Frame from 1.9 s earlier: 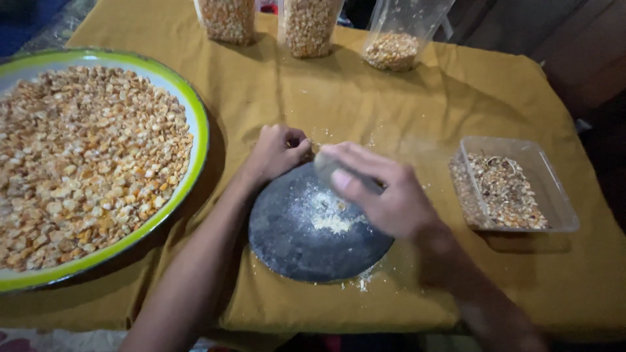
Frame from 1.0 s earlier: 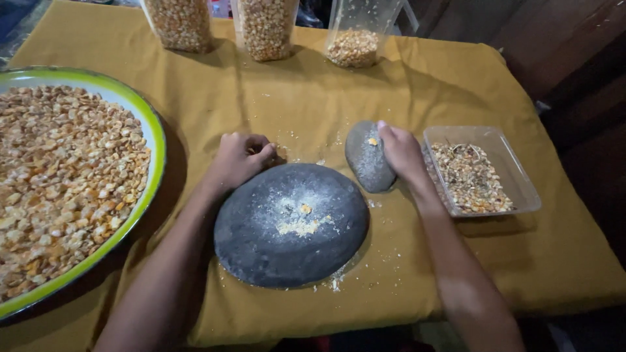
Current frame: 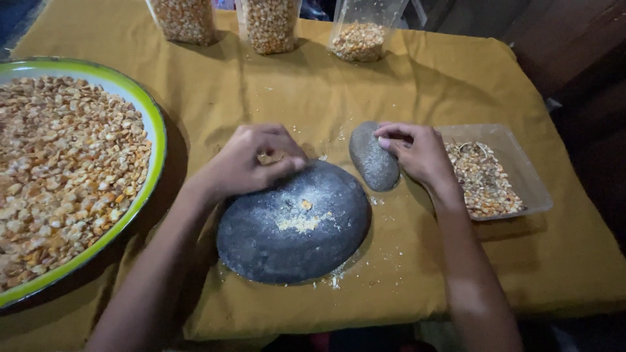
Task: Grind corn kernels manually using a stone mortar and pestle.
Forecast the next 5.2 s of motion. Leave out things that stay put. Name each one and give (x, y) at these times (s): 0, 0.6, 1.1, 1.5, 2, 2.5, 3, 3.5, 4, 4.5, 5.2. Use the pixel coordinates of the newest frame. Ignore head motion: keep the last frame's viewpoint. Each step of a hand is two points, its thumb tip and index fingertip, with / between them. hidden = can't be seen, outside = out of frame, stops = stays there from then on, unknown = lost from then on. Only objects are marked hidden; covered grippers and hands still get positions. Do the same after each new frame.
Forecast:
flattened corn kernel: (378, 139) (378, 140) (345, 134) hidden hidden hidden hidden hidden hidden hidden hidden
left hand: (302, 165)/(305, 166) (309, 217)/(315, 210) (253, 198)/(255, 188) (102, 206)/(103, 193) (106, 191)/(112, 179) (364, 186)/(351, 183) (416, 196)/(415, 197) (420, 194)/(421, 193) (427, 191)/(427, 189) (428, 185)/(433, 184) (434, 184)/(438, 185)
right hand: (380, 143)/(376, 131) (378, 142)/(379, 138) (349, 139)/(350, 129) (144, 205)/(141, 187) (187, 193)/(184, 178) (472, 206)/(470, 205) (458, 205)/(449, 196) (452, 211)/(446, 201) (463, 198)/(457, 189) (455, 199)/(451, 188) (448, 204)/(443, 201)

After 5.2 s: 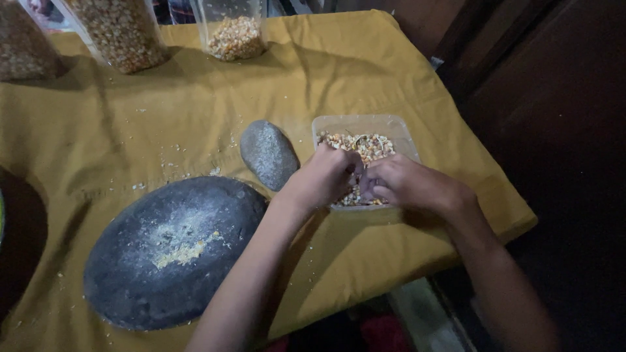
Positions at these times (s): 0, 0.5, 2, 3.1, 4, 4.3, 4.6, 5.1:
small gray oval pestle stone: (269, 154) (269, 154) (269, 154) (284, 154) (281, 151) (284, 150) (253, 150) (168, 225)
left hand: (352, 175)/(356, 175) (351, 185)/(354, 176) (203, 232)/(202, 227) (188, 192)/(198, 183) (191, 179)/(201, 173) (193, 178)/(203, 174) (191, 173)/(199, 163) (181, 174)/(197, 163)
right hand: (369, 192)/(364, 190) (378, 170)/(372, 164) (218, 217)/(211, 220) (266, 135)/(282, 117) (281, 124)/(267, 114) (281, 122)/(265, 118) (242, 150)/(228, 109) (160, 260)/(132, 222)

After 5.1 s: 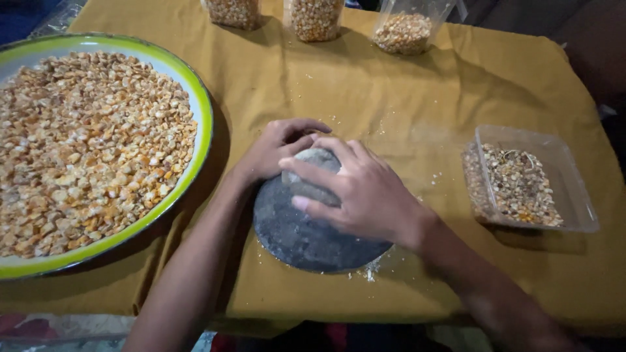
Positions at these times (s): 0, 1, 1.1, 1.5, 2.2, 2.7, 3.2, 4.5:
small gray oval pestle stone: (315, 176) (352, 159) (327, 191) (345, 156) (307, 179) (419, 138) (409, 145) (402, 150)
pale yellow corn kernel: (346, 193) (346, 193) (346, 193) (346, 193) (346, 193) (346, 193) (346, 193) (339, 181)
left hand: (318, 137)/(330, 132) (307, 143)/(326, 134) (304, 140)/(329, 136) (314, 140)/(324, 135) (307, 143)/(326, 136) (326, 163)/(334, 160) (330, 193)/(333, 186) (303, 154)/(309, 150)
right hand: (297, 203)/(281, 164) (325, 184)/(316, 157) (302, 218)/(293, 181) (329, 175)/(319, 126) (288, 204)/(281, 167) (450, 99)/(423, 98) (427, 119)/(422, 136) (341, 184)/(336, 175)

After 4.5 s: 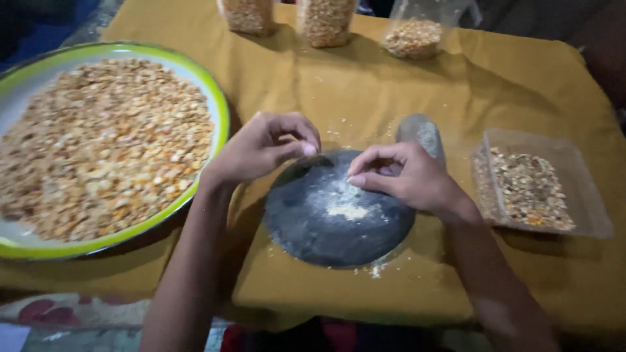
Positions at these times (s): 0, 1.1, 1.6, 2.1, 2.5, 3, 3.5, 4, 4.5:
left hand: (315, 153)/(320, 149) (277, 171)/(282, 164) (518, 208)/(524, 204) (512, 205)/(512, 198) (519, 227)/(515, 222) (533, 221)/(523, 219) (547, 222)/(527, 208) (376, 215)/(382, 210) (376, 206)/(374, 200)
right hand: (351, 183)/(346, 174) (384, 162)/(381, 155) (550, 204)/(553, 197) (549, 220)/(544, 214) (545, 229)/(533, 223) (551, 226)/(545, 221) (571, 207)/(562, 197) (411, 211)/(405, 208) (385, 201)/(377, 199)

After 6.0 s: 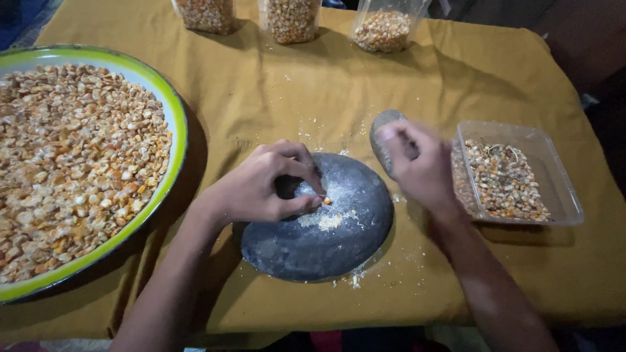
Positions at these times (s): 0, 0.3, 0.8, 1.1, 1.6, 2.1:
small gray oval pestle stone: (391, 143) (394, 145) (395, 144) (390, 150) (302, 192) (318, 169)
left hand: (318, 204)/(325, 196) (311, 169)/(312, 161) (304, 140)/(308, 145) (305, 138)/(307, 149) (301, 144)/(298, 166) (303, 141)/(278, 163)
right hand: (383, 136)/(381, 138) (378, 135)/(401, 132) (400, 125)/(400, 104) (397, 131)/(382, 103) (293, 224)/(268, 191) (312, 196)/(283, 167)

